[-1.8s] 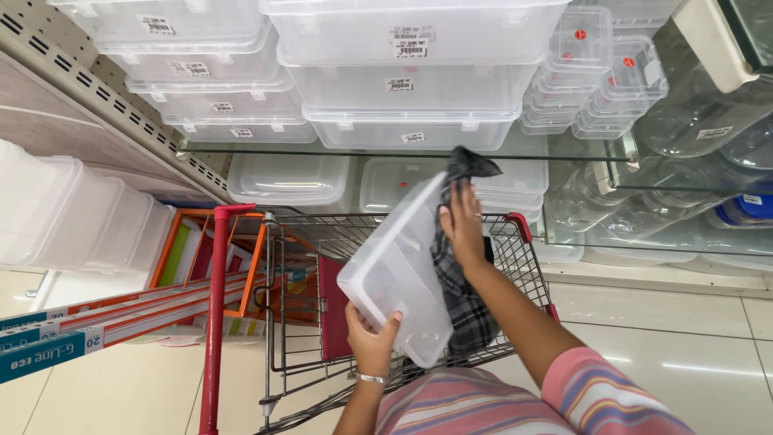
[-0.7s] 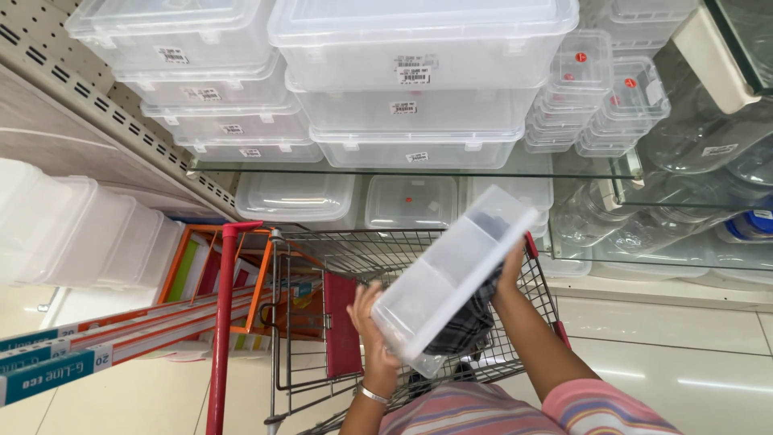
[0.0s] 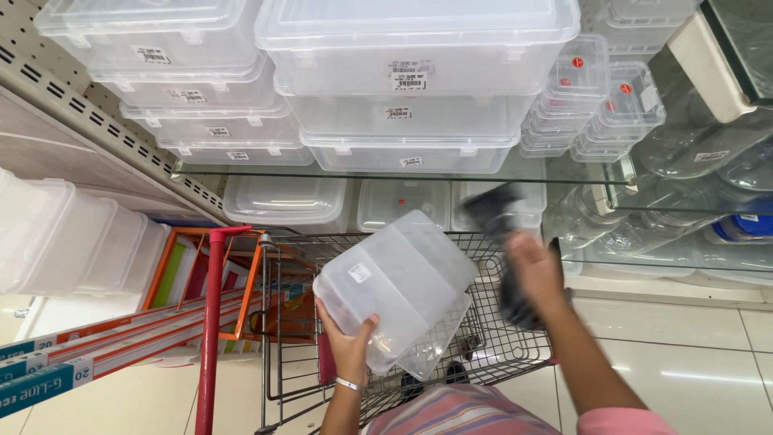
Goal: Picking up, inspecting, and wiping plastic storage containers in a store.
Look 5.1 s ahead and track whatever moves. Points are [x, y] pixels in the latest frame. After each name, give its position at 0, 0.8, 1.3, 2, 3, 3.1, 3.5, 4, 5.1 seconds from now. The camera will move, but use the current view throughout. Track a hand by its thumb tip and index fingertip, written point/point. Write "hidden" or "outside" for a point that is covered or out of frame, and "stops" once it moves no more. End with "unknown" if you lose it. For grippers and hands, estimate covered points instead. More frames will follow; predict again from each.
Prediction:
clear plastic divided container: [393, 288] [403, 299] [432, 292] [605, 161] outside outside outside outside hidden
clear plastic divided container: [435, 341] hidden hidden hidden hidden hidden hidden hidden [422, 310]
dark plaid cloth: [510, 254] [462, 349] [462, 349] hidden hidden hidden hidden hidden [436, 311]
left hand: [371, 317]/[321, 301] [408, 350]/[340, 307] [399, 360]/[345, 306] [449, 299]/[443, 321] outside outside outside outside [396, 344]/[381, 354]
right hand: [513, 243]/[503, 246] [470, 244]/[466, 240] [516, 240]/[486, 244] outside outside outside outside outside [435, 342]/[427, 310]

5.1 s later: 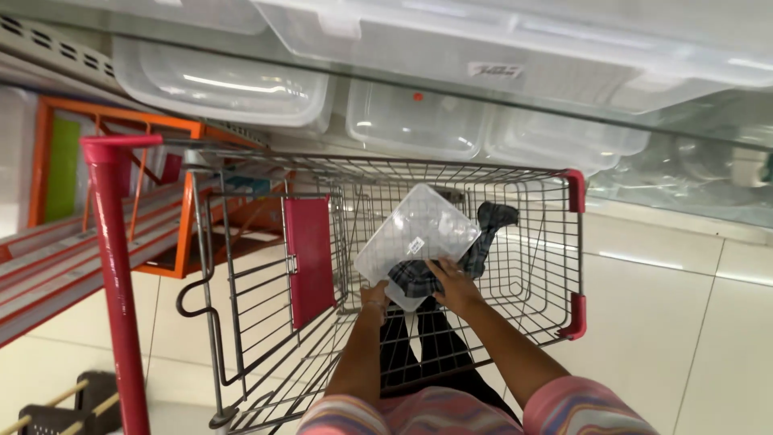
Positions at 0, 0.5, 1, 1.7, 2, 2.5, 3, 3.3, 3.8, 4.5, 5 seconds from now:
clear plastic divided container: [417, 242] [421, 251] [403, 255] [416, 282] [423, 271] [428, 303] [398, 272] [406, 272] [446, 271] [424, 334] [437, 351]
dark plaid cloth: [444, 263] [468, 266] [463, 277] [550, 287] [480, 319] [540, 302] [486, 309] [497, 310] [499, 283] [511, 319] [535, 271]
left hand: [388, 280]/[368, 285] [392, 282]/[385, 291] [383, 273]/[357, 278] [376, 315]/[335, 288] [378, 314]/[336, 290] [399, 346]/[343, 304] [333, 307]/[305, 279] [364, 323]/[328, 290] [416, 380]/[357, 316] [422, 397]/[388, 372] [439, 426]/[402, 396]
right hand: [434, 292]/[431, 257] [454, 276]/[456, 269] [481, 248]/[477, 245] [481, 239]/[494, 211] [403, 344]/[391, 319] [512, 231]/[533, 203] [440, 316]/[428, 292] [499, 235]/[507, 207] [542, 210]/[512, 201] [488, 251]/[484, 217] [511, 220]/[507, 199]

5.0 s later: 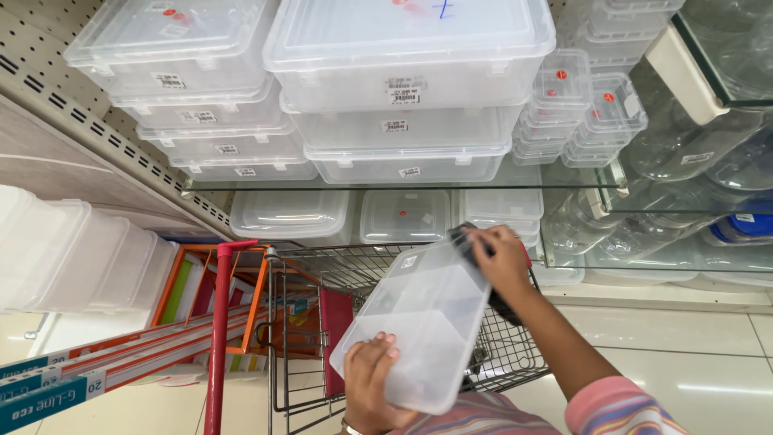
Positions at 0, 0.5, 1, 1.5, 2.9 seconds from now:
clear plastic divided container: [417, 324] [428, 309] [425, 283] [419, 295] [409, 294]
dark plaid cloth: [486, 272] [500, 246] [516, 264] [504, 284] [436, 341]
left hand: [431, 392]/[392, 350] [440, 427]/[415, 344] [365, 326]/[315, 308] [368, 320]/[342, 312] [346, 326]/[350, 311]
right hand: [469, 247]/[464, 234] [512, 231]/[499, 233] [534, 237]/[520, 236] [500, 253]/[504, 243] [420, 349]/[411, 307]

